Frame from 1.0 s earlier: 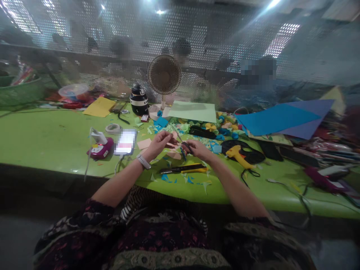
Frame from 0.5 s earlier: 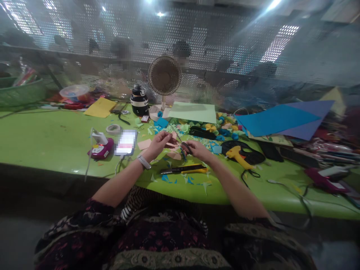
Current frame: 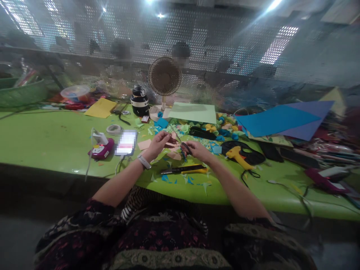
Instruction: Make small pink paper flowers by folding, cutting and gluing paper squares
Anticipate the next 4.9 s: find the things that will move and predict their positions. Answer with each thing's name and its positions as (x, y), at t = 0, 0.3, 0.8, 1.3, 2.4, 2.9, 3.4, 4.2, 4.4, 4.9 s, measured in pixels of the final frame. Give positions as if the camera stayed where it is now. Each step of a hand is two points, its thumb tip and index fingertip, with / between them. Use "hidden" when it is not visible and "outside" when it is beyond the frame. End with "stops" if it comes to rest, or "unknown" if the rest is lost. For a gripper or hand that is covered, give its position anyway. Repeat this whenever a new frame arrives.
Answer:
small pink paper flower cutout: (173, 137) (173, 137) (172, 136) (174, 137) (180, 142) stops
black-handled scissors: (183, 145) (183, 145) (185, 143) (196, 135) hidden hidden hidden hidden hidden hidden
left hand: (173, 133)/(170, 138) (173, 133)/(170, 137) (172, 132)/(169, 137) (173, 134)/(171, 137) (180, 145)/(177, 139) (180, 146)/(179, 140) (178, 141)/(177, 139) stops
right hand: (179, 146)/(185, 152) (179, 146)/(185, 152) (181, 144)/(187, 149) (196, 140)/(200, 142) (181, 144)/(179, 140) (180, 144)/(178, 145) (181, 147)/(176, 146) (180, 145)/(180, 145) (179, 143)/(181, 142) (180, 141)/(183, 144)

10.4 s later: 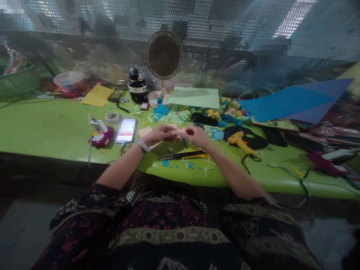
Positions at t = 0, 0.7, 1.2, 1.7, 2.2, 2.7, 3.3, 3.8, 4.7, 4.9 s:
small pink paper flower cutout: (179, 132) (179, 132) (177, 133) (177, 130) (177, 130) (173, 119) (171, 116) (172, 117) (173, 120) (173, 120)
yellow and black utility knives: (186, 155) (186, 155) (186, 155) (186, 155) (186, 155) (185, 152) (192, 129) (179, 120) (181, 122) (181, 122)
left hand: (178, 134)/(179, 133) (177, 133)/(175, 133) (176, 133)/(173, 132) (174, 131)/(172, 131) (173, 129)/(171, 129) (168, 122)/(167, 122) (168, 119)/(165, 119) (169, 120)/(167, 120) stops
right hand: (178, 134)/(186, 136) (180, 132)/(185, 134) (180, 134)/(184, 134) (195, 124)/(196, 123) (209, 131)/(209, 131) (191, 158)/(188, 154) (191, 132)/(191, 129) (177, 123)/(177, 122) (201, 123)/(200, 113) (202, 122)/(200, 114)

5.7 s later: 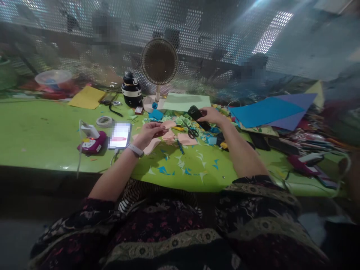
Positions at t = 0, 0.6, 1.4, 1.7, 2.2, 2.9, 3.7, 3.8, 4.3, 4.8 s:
small pink paper flower cutout: (169, 124) (165, 121) (167, 124) (168, 124) (168, 125) (168, 133) (172, 145) stops
black stapler: (189, 137) (180, 153) (184, 160) (184, 160) (184, 160) (186, 150) (186, 148) (186, 147) (187, 148) (184, 149)
blue-green pen: (180, 147) (180, 147) (178, 142) (178, 142) (200, 134) hidden hidden hidden hidden hidden
left hand: (166, 127)/(164, 127) (162, 124)/(160, 125) (164, 126)/(163, 127) (165, 127)/(163, 127) (165, 127)/(163, 127) (166, 133)/(164, 133) (173, 149)/(169, 147) stops

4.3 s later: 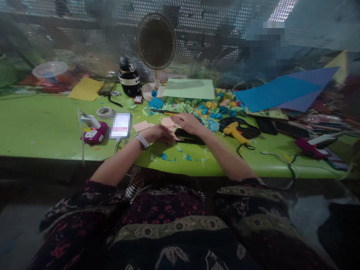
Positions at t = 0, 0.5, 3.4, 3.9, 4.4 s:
black stapler: (188, 136) (186, 137) stops
left hand: (175, 138)/(172, 135) (175, 138)/(172, 135) (193, 124)/(191, 128) (189, 123)/(187, 127) (187, 122)/(187, 124)

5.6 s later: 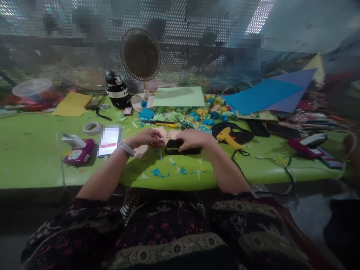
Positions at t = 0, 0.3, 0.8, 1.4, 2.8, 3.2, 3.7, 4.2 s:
small pink paper flower cutout: (164, 140) (162, 134) (168, 131) (166, 127) (168, 130) (167, 129) stops
black stapler: (182, 147) (187, 121) (187, 121) (184, 117) stops
left hand: (166, 143)/(163, 141) (163, 130)/(159, 129) (166, 132)/(164, 132) (163, 124)/(159, 125) (167, 129)/(164, 128) (167, 130)/(165, 127) (169, 134)/(167, 127) (169, 134)/(168, 126)
right hand: (180, 150)/(180, 146) (186, 119)/(189, 115) (188, 119)/(189, 115) (171, 130)/(169, 125) (170, 134)/(167, 132) (169, 134)/(166, 132) (167, 134)/(164, 132) (166, 134)/(161, 132)

